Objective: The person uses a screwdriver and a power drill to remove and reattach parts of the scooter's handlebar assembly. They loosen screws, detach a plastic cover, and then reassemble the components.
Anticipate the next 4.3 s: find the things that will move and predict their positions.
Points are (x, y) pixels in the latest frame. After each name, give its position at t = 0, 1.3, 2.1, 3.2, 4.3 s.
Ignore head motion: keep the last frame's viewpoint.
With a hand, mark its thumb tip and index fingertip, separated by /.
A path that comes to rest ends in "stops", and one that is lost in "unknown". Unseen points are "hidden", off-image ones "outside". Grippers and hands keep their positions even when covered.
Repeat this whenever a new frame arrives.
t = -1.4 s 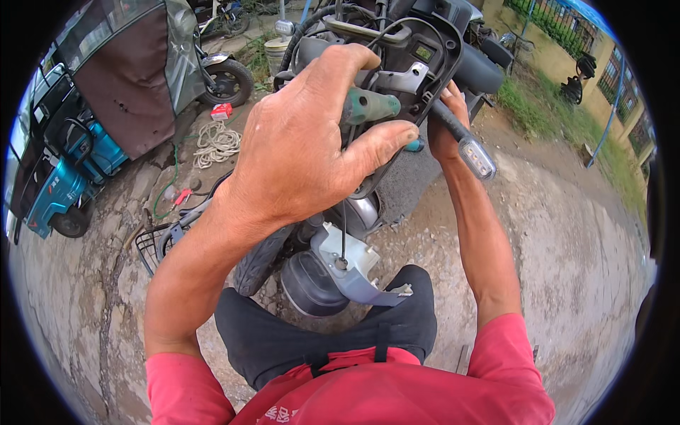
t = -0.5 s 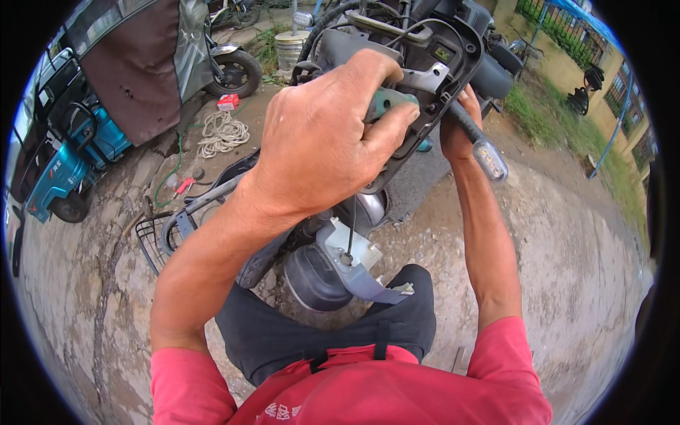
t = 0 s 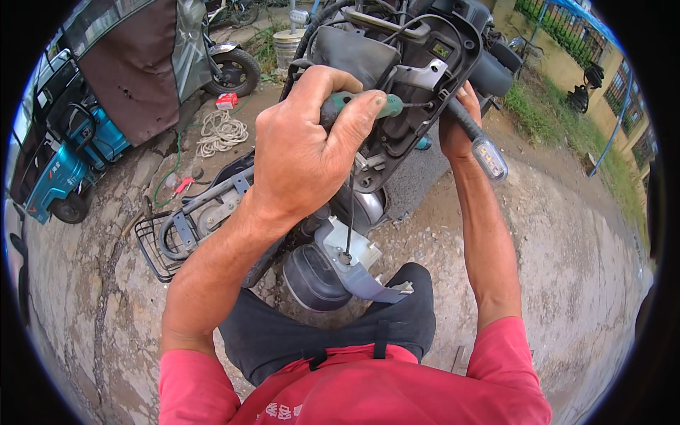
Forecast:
green-handled screwdriver: (378, 105) (337, 145) (363, 151) (370, 151) (370, 145)
left hand: (377, 102)/(352, 95) (331, 164)/(316, 137) (360, 166)/(355, 146) (363, 167)/(364, 145) (357, 153)/(362, 130)

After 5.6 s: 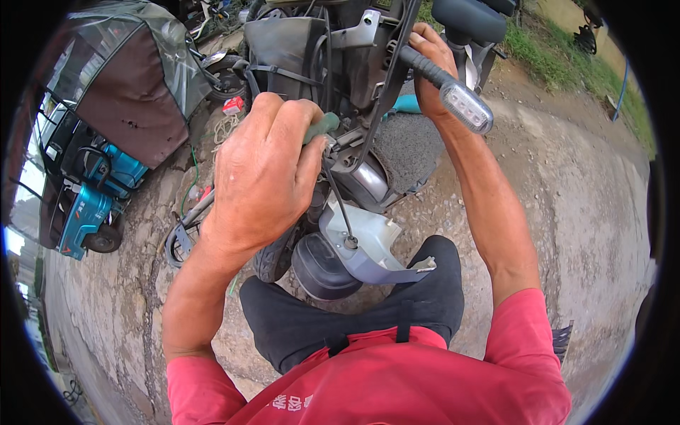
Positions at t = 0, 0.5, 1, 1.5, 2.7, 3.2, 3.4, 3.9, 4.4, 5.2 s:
green-handled screwdriver: (323, 126) (308, 123) (323, 129) (321, 123) (316, 123) (320, 128) (315, 128) (316, 132) (320, 134) (299, 133)
left hand: (332, 131)/(305, 113) (317, 136)/(298, 114) (335, 144)/(318, 109) (329, 129)/(304, 103) (326, 135)/(301, 95) (323, 135)/(307, 96) (318, 144)/(302, 107) (328, 149)/(308, 111) (327, 142)/(309, 117) (324, 135)/(298, 122)

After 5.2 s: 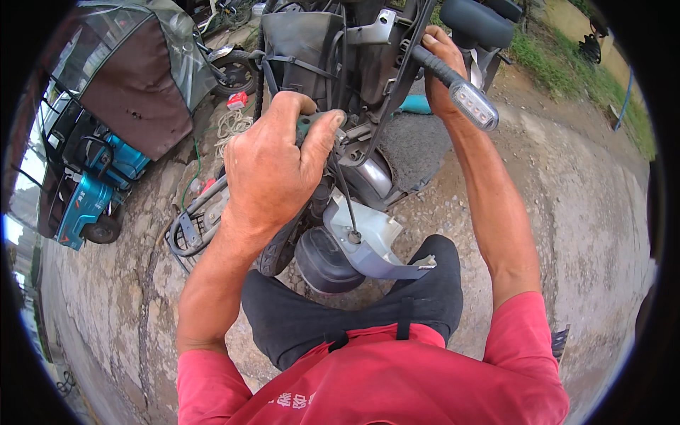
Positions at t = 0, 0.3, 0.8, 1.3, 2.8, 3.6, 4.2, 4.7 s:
green-handled screwdriver: (312, 123) (341, 129) (327, 121) (296, 184) (305, 257) (303, 261) (306, 265) (306, 268)
left hand: (337, 126)/(312, 112) (339, 144)/(330, 116) (331, 130)/(314, 121) (265, 175)/(256, 166) (310, 202)/(319, 206) (307, 211)/(317, 212) (311, 217)/(320, 218) (312, 221)/(320, 223)
right hand: (425, 35)/(408, 37) (428, 34)/(409, 35) (426, 36)/(408, 36) (425, 36)/(409, 30) (394, 132)/(374, 113) (395, 138)/(375, 112) (398, 146)/(373, 114) (401, 131)/(388, 118)

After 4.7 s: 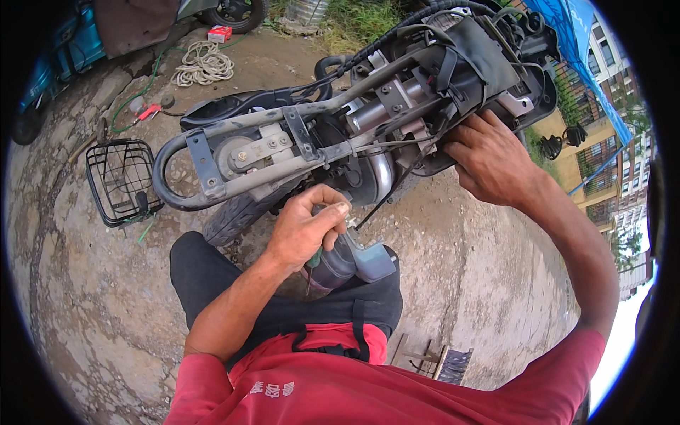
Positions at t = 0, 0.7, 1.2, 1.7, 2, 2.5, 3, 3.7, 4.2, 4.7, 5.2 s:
green-handled screwdriver: (314, 257) (308, 263) (311, 262) (314, 264) (314, 264) (314, 263) (322, 237) (237, 282) (218, 293) (211, 264) (192, 154)
black plastic tray-shaped cover: (225, 110) (225, 110) (225, 110) (225, 110) (225, 110) (225, 110) (225, 110) (225, 110) (225, 110) (225, 110) (216, 126)
left hand: (342, 207)/(344, 211) (339, 212)/(340, 217) (335, 214)/(339, 217) (338, 216)/(341, 218) (339, 216)/(342, 218) (342, 216)/(345, 217) (352, 240)/(354, 232) (319, 278)/(320, 271) (289, 273)/(287, 265) (229, 255)/(226, 251) (192, 110)/(192, 113)
right hand: (466, 167)/(457, 150) (466, 167)/(463, 160) (451, 189)/(448, 181) (440, 185)/(434, 182) (427, 185)/(434, 167) (420, 179)/(428, 171) (395, 239)/(386, 236) (336, 273)/(308, 253) (294, 269)/(280, 252) (292, 274)/(274, 252) (390, 262)/(371, 241)

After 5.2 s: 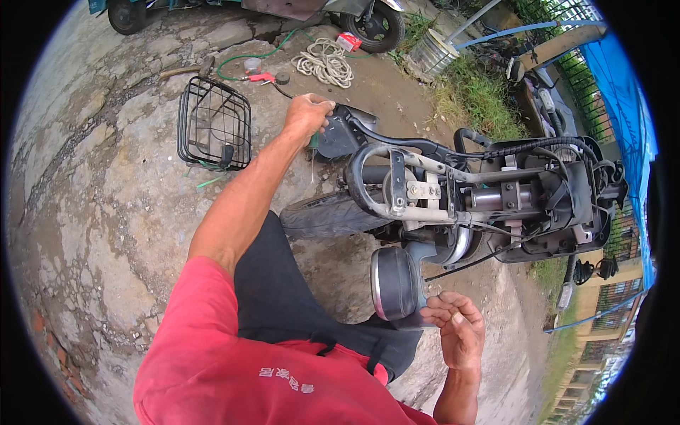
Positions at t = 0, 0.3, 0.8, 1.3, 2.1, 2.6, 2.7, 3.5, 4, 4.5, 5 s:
green-handled screwdriver: (313, 145) (295, 150) (269, 159) (254, 169) (445, 85) (515, 135) (516, 141) (457, 80) (464, 217) (441, 189) (437, 189)
black plastic tray-shaped cover: (340, 132) (331, 130) (356, 132) stops
left hand: (334, 107)/(331, 109) (292, 110)/(293, 113) (243, 133)/(251, 131) (235, 152)/(243, 157) (428, 71)/(421, 49) (506, 131)/(519, 112) (506, 137)/(519, 118) (432, 56)/(446, 59) (468, 206)/(459, 147) (454, 174)/(437, 133) (454, 176)/(431, 133)
right hand: (456, 317)/(446, 296) (528, 316)/(526, 299) (603, 256)/(608, 244) (613, 217)/(623, 209) (607, 213)/(604, 212) (610, 210)/(611, 206) (612, 210)/(612, 204) (614, 210)/(605, 207) (605, 260)/(601, 236) (511, 249)/(530, 235) (518, 254)/(528, 233)

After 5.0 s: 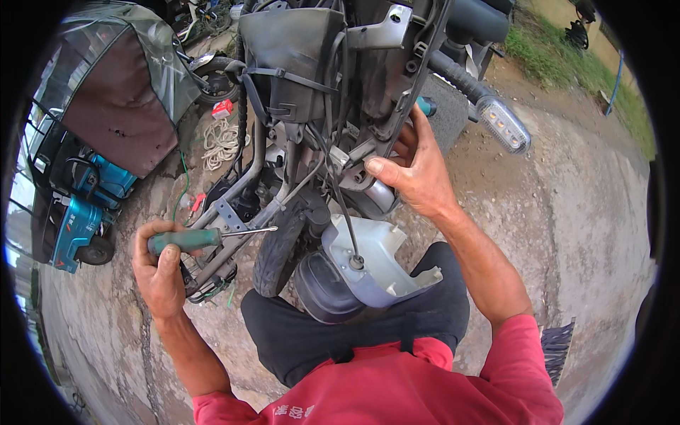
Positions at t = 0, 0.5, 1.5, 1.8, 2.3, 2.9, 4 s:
green-handled screwdriver: (207, 238) (207, 235) (210, 241) (200, 239) (200, 240) (203, 241) (210, 269)
left hand: (171, 248)/(167, 222) (173, 241)/(169, 220) (177, 244)/(172, 223) (170, 243)/(164, 222) (171, 245)/(163, 224) (175, 239)/(167, 220) (182, 283)/(183, 277)
right hand: (373, 157)/(400, 100) (429, 41)/(391, 34) (441, 13)/(409, 19) (417, 10)/(394, 41) (403, 15)/(386, 21) (392, 2)/(390, 35) (381, 27)/(378, 22)

